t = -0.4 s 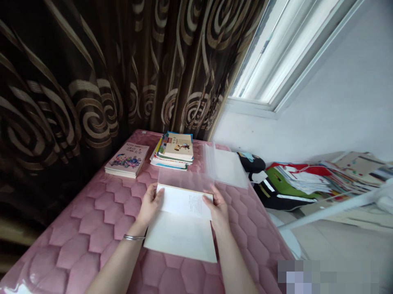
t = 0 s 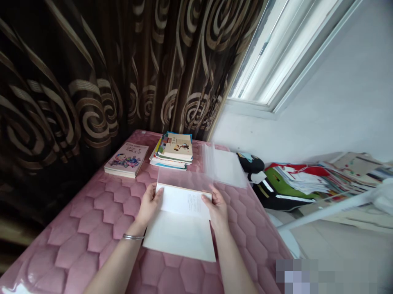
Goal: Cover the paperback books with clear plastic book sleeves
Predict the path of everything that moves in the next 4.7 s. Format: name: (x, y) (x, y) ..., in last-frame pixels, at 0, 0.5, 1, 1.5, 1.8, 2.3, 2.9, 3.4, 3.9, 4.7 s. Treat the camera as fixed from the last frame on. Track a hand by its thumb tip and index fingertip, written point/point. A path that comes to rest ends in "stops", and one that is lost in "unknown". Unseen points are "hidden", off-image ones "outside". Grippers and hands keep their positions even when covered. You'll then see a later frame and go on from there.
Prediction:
left hand: (162, 189)/(161, 186) (162, 188)/(161, 187) (162, 188)/(161, 188) (162, 189)/(161, 188) (163, 189)/(161, 189) (163, 189)/(161, 188) (162, 189)/(161, 189) (161, 189)/(158, 195) stops
right hand: (203, 195)/(207, 186) (202, 195)/(203, 197) (204, 196)/(203, 198) (205, 197)/(202, 199) (206, 197)/(207, 191) (205, 197)/(208, 191) (204, 198)/(202, 199) (205, 198)/(202, 202) (206, 197)/(204, 202) (208, 197)/(206, 202)

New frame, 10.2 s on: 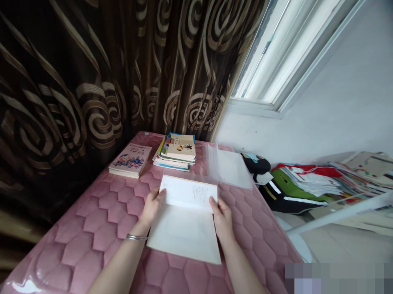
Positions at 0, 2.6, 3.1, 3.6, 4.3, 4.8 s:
left hand: (166, 189)/(165, 194) (167, 189)/(165, 193) (167, 188)/(165, 193) (166, 188)/(162, 194) (167, 191)/(160, 181) (165, 192)/(168, 185)

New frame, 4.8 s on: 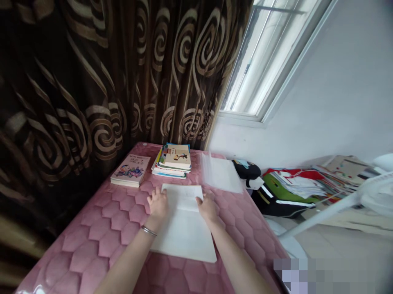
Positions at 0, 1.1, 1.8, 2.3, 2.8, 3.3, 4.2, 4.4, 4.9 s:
left hand: (165, 199)/(167, 192) (182, 197)/(181, 186) (177, 197)/(177, 186) (175, 194)/(174, 184) (175, 194)/(179, 185) (173, 195)/(173, 184) (174, 194)/(173, 185) (185, 196)/(186, 187) (175, 196)/(173, 185)
right hand: (199, 198)/(202, 196) (186, 205)/(186, 198) (175, 191)/(178, 187) (191, 195)/(195, 189) (190, 195)/(196, 189) (190, 196)/(196, 189) (188, 195)/(193, 188) stops

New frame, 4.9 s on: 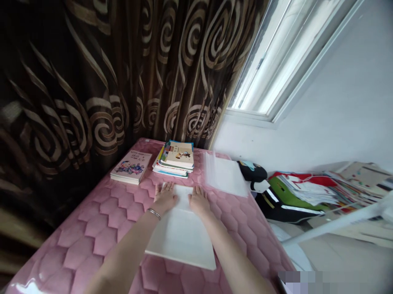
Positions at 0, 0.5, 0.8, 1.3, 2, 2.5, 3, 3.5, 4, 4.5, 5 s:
left hand: (175, 195)/(174, 184) (175, 195)/(174, 183) (167, 200)/(168, 192) (165, 207)/(162, 197) (166, 205)/(163, 198) (167, 205)/(163, 198) (166, 205)/(163, 197) (166, 206)/(163, 200) (166, 205)/(163, 198) (183, 211)/(181, 200) (204, 214)/(199, 203)
right hand: (188, 195)/(192, 187) (191, 195)/(196, 190) (192, 196)/(197, 190) (165, 193)/(173, 189) (162, 186)/(169, 186) (161, 186)/(169, 187) (161, 192)/(165, 192) (162, 183)/(167, 185) (177, 201)/(176, 199) (196, 204)/(195, 209) (201, 199)/(205, 201)

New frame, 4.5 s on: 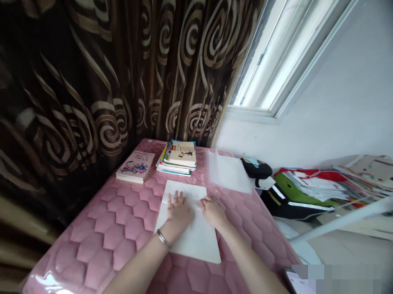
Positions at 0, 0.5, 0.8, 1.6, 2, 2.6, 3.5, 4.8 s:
left hand: (188, 207)/(186, 197) (208, 210)/(203, 200) (208, 210)/(203, 200) (208, 210)/(204, 201) (209, 211)/(203, 201) (209, 210)/(203, 200) (209, 211)/(203, 201) (176, 192)/(177, 180)
right hand: (200, 201)/(200, 206) (205, 196)/(209, 199) (204, 186)/(210, 189) (203, 189)/(209, 192) (204, 191)/(208, 192) (204, 188)/(209, 193) (205, 188)/(209, 193) (213, 234)/(212, 229)

